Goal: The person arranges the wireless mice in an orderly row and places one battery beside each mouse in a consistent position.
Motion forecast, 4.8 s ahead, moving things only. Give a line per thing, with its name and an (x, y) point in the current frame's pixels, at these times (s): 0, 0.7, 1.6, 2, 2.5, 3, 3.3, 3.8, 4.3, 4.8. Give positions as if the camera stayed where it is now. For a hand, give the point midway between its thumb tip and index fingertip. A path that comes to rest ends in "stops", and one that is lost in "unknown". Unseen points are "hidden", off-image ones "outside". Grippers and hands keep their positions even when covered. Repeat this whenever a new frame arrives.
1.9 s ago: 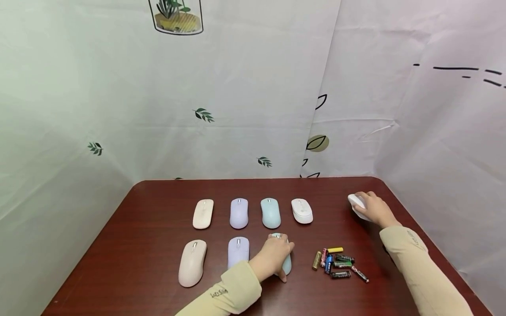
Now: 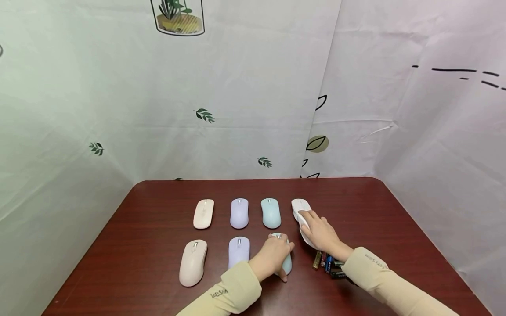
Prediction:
large white mouse: (308, 230) (305, 241) (310, 247) stops
left hand: (285, 268) (283, 266) (284, 259) (284, 260) (283, 260) (282, 262) (281, 263) (280, 263) (280, 264) (307, 259)
right hand: (298, 220) (293, 230) (297, 236) (299, 238) (300, 239) (299, 240) (299, 240) (301, 232) (312, 226) (332, 219)

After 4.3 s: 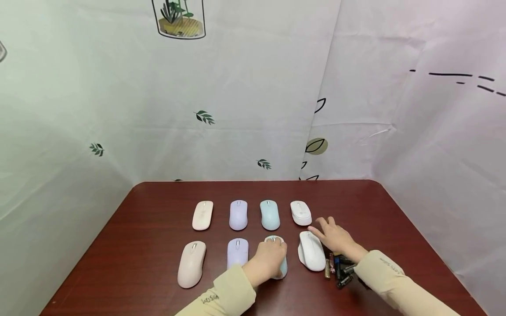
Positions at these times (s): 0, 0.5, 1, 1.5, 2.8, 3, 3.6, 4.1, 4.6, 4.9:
gold battery: (327, 268) (327, 268) (327, 268) hidden hidden (318, 277) (300, 269) (268, 251) (240, 239) (214, 234)
left hand: (279, 265) (306, 261) (326, 270) (328, 280) (323, 275) (316, 278) (296, 277) (266, 254) (238, 243) (213, 238)
right hand: (311, 228) (331, 221) (352, 223) (364, 223) (343, 217) (334, 216) (311, 218) (289, 226) (274, 238) (269, 241)

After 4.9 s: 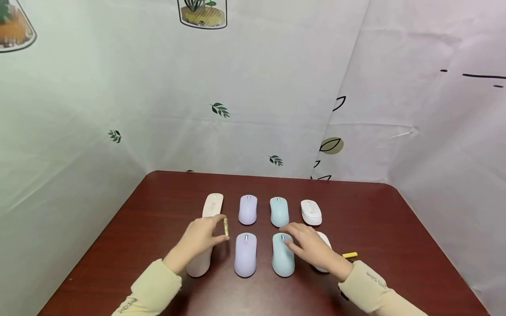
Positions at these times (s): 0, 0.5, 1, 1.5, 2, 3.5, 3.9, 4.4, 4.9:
gold battery: (226, 227) (190, 230) (176, 236) (174, 243) (177, 247) (193, 219) (196, 208) (201, 204) hidden
left hand: (222, 231) (186, 235) (170, 241) (169, 248) (172, 250) (187, 222) (191, 212) (196, 209) (199, 211)
right hand: (279, 238) (264, 245) (231, 235) (210, 211) (204, 205) (207, 214) stops

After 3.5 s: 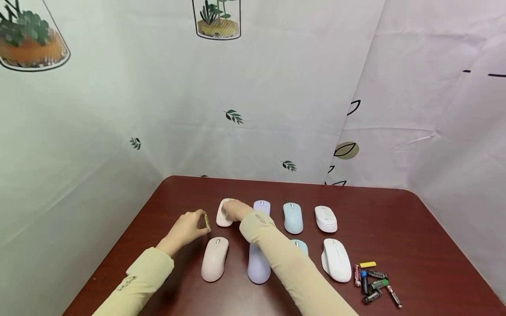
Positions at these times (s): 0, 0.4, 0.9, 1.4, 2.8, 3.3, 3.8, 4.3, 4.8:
gold battery: (207, 222) (210, 212) (215, 208) hidden hidden hidden hidden hidden hidden
left hand: (201, 226) (206, 215) (210, 213) (212, 214) (214, 209) (217, 205) (219, 209) (222, 217) (226, 217)
right hand: (220, 218) (222, 217) (221, 218) (221, 218) (220, 215) (222, 209) (233, 206) (254, 207) (275, 210)

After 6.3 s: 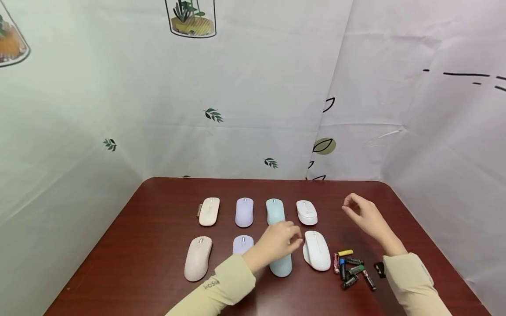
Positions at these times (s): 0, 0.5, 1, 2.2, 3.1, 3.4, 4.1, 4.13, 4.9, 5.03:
red and pink battery: (336, 262) (336, 262) hidden hidden hidden hidden (271, 240) (268, 239) (238, 225) (235, 226)
left hand: (298, 242) (336, 264) (341, 270) (341, 267) (315, 264) (305, 261) (267, 247) (265, 246) (236, 231) (233, 230)
right hand: (344, 210) (358, 209) (366, 214) (356, 213) (320, 210) (312, 211) (288, 224) (287, 224) (262, 214) (257, 210)

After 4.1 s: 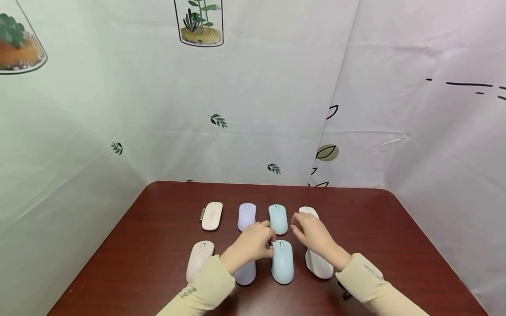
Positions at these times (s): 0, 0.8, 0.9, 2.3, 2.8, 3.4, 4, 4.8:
red and pink battery: (270, 244) (240, 229) (237, 230) (229, 226) (231, 212) hidden hidden hidden
left hand: (267, 251) (238, 235) (235, 234) (228, 233) (228, 217) (232, 218) stops
right hand: (290, 229) (264, 219) (260, 215) (239, 216) (239, 216) unknown

